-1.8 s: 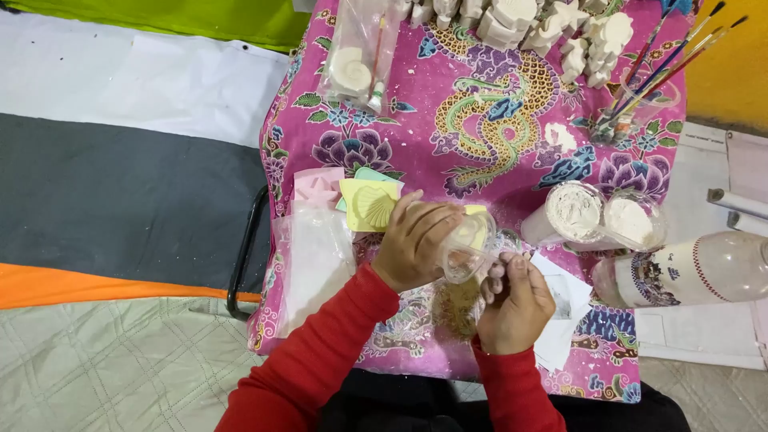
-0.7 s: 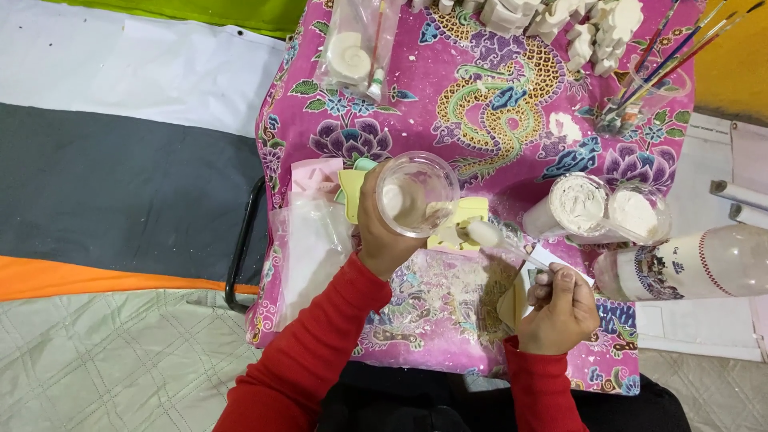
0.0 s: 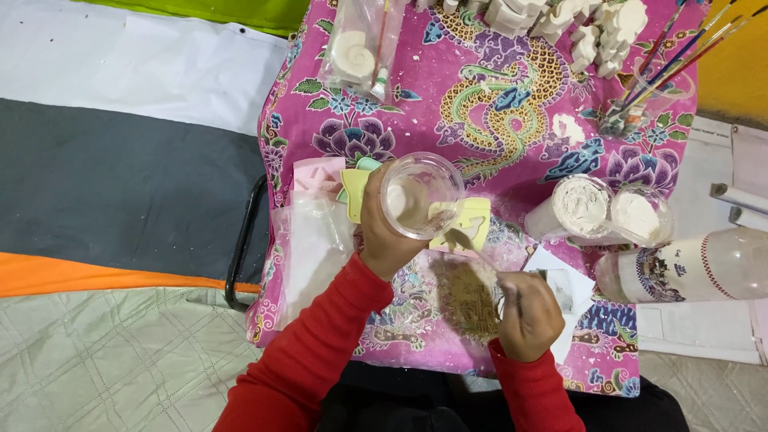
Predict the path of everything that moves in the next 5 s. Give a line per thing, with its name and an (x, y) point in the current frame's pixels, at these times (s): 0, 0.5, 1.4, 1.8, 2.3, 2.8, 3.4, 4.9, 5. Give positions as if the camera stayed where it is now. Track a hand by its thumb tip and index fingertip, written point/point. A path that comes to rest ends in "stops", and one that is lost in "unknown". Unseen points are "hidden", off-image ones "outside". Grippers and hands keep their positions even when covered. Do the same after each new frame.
clear plastic mixing cup: (419, 197) (423, 201) (436, 211) (460, 247) (458, 255) (460, 244) (460, 232) (422, 195) (423, 195)
clear plastic spoon: (479, 258) (474, 256) (542, 253) (473, 246) (476, 253) (477, 249) (481, 243) (502, 249) (509, 247)
left hand: (448, 214)/(390, 163) (450, 218)/(400, 167) (458, 223)/(416, 175) (475, 269)/(454, 216) (473, 266)/(458, 223) (480, 249)/(469, 228) (475, 240)/(473, 209) (449, 214)/(397, 160) (449, 214)/(396, 161)
right hand: (506, 279)/(500, 275) (490, 283)/(490, 278) (625, 305)/(603, 299) (455, 277)/(451, 266) (479, 275)/(468, 266) (489, 256)/(487, 250) (519, 246)/(506, 241) (552, 273)/(544, 266) (558, 271)/(550, 266)

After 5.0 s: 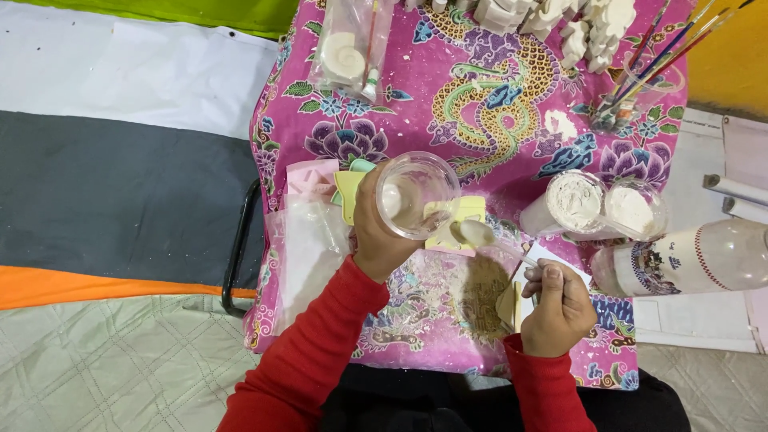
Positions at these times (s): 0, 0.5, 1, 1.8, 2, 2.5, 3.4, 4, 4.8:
clear plastic mixing cup: (415, 197) (415, 197) (415, 197) (431, 213) (448, 247) (450, 261) (450, 239) (433, 208) (418, 201)
clear plastic spoon: (503, 246) (514, 237) (504, 236) (555, 253) (487, 266) (462, 261) (476, 249) (545, 243) (487, 248)
left hand: (442, 214)/(387, 163) (442, 214)/(388, 165) (444, 214)/(387, 164) (459, 228)/(411, 174) (476, 258)/(453, 216) (470, 270)/(464, 229) (468, 239)/(470, 232) (455, 220)/(415, 175) (443, 216)/(395, 169)
right hand: (553, 269)/(544, 264) (557, 260)/(550, 256) (539, 254)/(527, 252) (635, 312)/(620, 305) (504, 300)/(504, 291) (479, 298)/(459, 280) (503, 251)/(490, 244) (621, 271)/(613, 265) (531, 265)/(525, 256)

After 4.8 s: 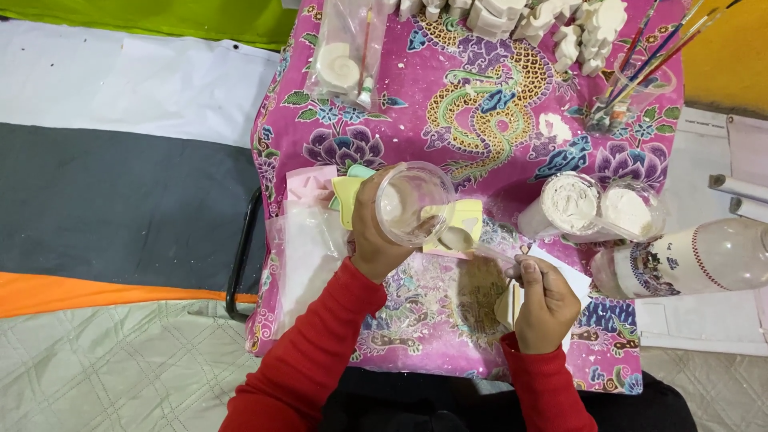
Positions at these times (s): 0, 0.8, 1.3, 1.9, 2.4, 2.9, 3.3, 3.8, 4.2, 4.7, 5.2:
clear plastic mixing cup: (413, 204) (414, 205) (415, 205) (416, 207) (416, 208) (417, 207) (421, 210) (427, 214) (449, 265) (499, 369) (536, 357)
clear plastic spoon: (484, 250) (483, 259) (483, 259) (492, 238) (493, 240) (495, 244) (556, 242) (444, 221) (443, 270) (511, 372) (548, 331)
left hand: (438, 218)/(388, 173) (439, 216)/(386, 175) (440, 217)/(388, 174) (441, 216)/(391, 175) (441, 218)/(392, 177) (439, 217)/(391, 176) (449, 224)/(401, 177) (457, 250)/(411, 175) (458, 321)/(465, 215) (485, 428)/(515, 327) (417, 253)/(408, 225)
right hand: (528, 265)/(522, 257) (513, 268)/(510, 272) (509, 270)/(508, 266) (519, 252)/(511, 253) (521, 255)/(514, 254) (529, 261)/(516, 266) (648, 310)/(632, 297) (552, 243)/(556, 195) (469, 312)/(512, 250) (511, 406)/(513, 378) (552, 402)/(562, 381)

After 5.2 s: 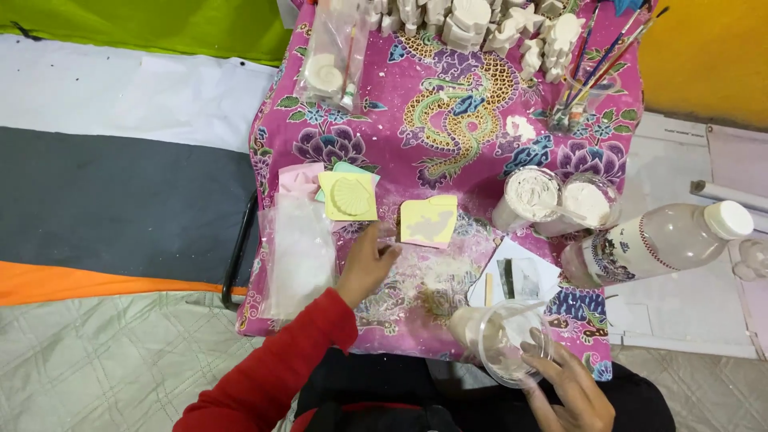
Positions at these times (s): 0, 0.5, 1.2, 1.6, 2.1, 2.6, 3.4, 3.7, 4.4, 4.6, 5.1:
clear plastic mixing cup: (502, 340) (501, 333) (480, 247) (468, 205) (470, 196) stops
clear plastic spoon: (512, 316) (513, 313) (495, 239) (487, 201) (489, 193) stops
yellow silicone mold with pink edge: (428, 222) (428, 222) (403, 236) (399, 241) (399, 241) (403, 240) (412, 244) (409, 239) (415, 245) stops
left hand: (398, 250)/(390, 226) (394, 245)/(387, 223) (379, 259)/(372, 229) (377, 261)/(365, 236) (377, 261)/(366, 236) (382, 261)/(373, 234) (396, 288)/(390, 273) (388, 248)/(385, 230) (394, 258)/(389, 235) (398, 259)/(391, 236) (396, 255)/(395, 236)
right hand: (519, 384)/(527, 362) (516, 379)/(525, 354) (485, 281)/(497, 266) (472, 231)/(477, 224) (473, 230)/(489, 209) (432, 262)/(437, 245) (448, 250)/(451, 234) (447, 259)/(451, 239) stops

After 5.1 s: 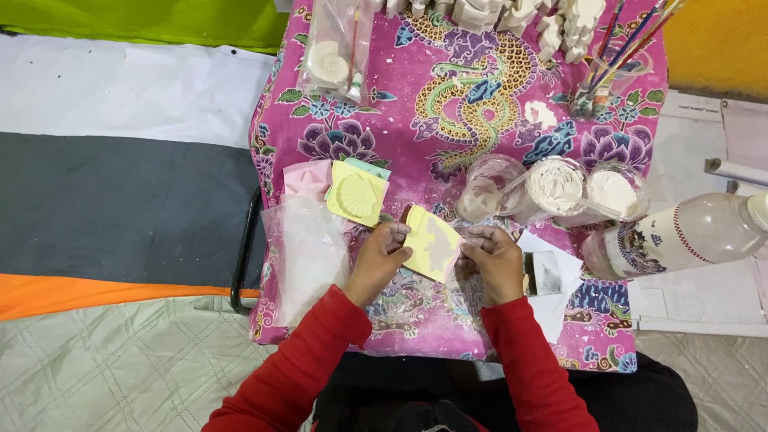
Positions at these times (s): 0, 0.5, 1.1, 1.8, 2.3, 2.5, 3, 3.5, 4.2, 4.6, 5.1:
right hand: (466, 248)/(471, 231) (467, 247)/(474, 230) (467, 247)/(473, 231) (468, 247)/(475, 231) (470, 247)/(476, 232) (472, 247)/(478, 231) (473, 246)/(480, 230) (473, 248)/(478, 233) (542, 288)/(557, 256) (558, 264)/(551, 240) (580, 259)/(585, 251)

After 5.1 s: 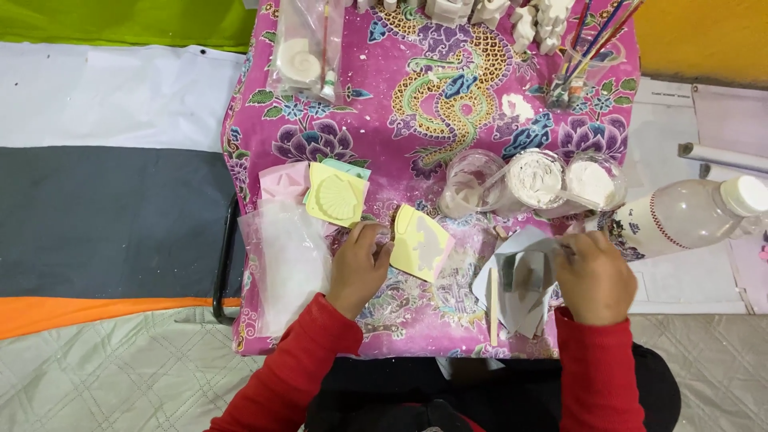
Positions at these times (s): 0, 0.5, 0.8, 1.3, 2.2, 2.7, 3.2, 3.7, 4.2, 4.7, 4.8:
grey-white sheet of paper: (528, 278) (587, 268) (521, 330) (527, 274) (529, 283) (475, 364) (478, 337) (506, 298) (494, 306) (461, 382) (514, 290)
left hand: (388, 249)/(387, 233) (388, 248)/(385, 234) (389, 247)/(386, 231) (389, 249)/(387, 233) (402, 219)/(399, 204) (407, 228)/(404, 207) (405, 231)/(402, 212) (401, 232)/(397, 211) (403, 244)/(402, 228) (401, 250)/(409, 229) (402, 252)/(410, 229)
right hand: (562, 251)/(566, 242) (646, 279)/(657, 282) (570, 347)/(567, 319) (567, 305)/(563, 284) (577, 314)/(593, 305) (543, 362)/(529, 347) (527, 358)/(524, 340) (542, 327)/(547, 315) (555, 327)/(556, 312) (535, 365)/(524, 344) (557, 311)/(566, 303)

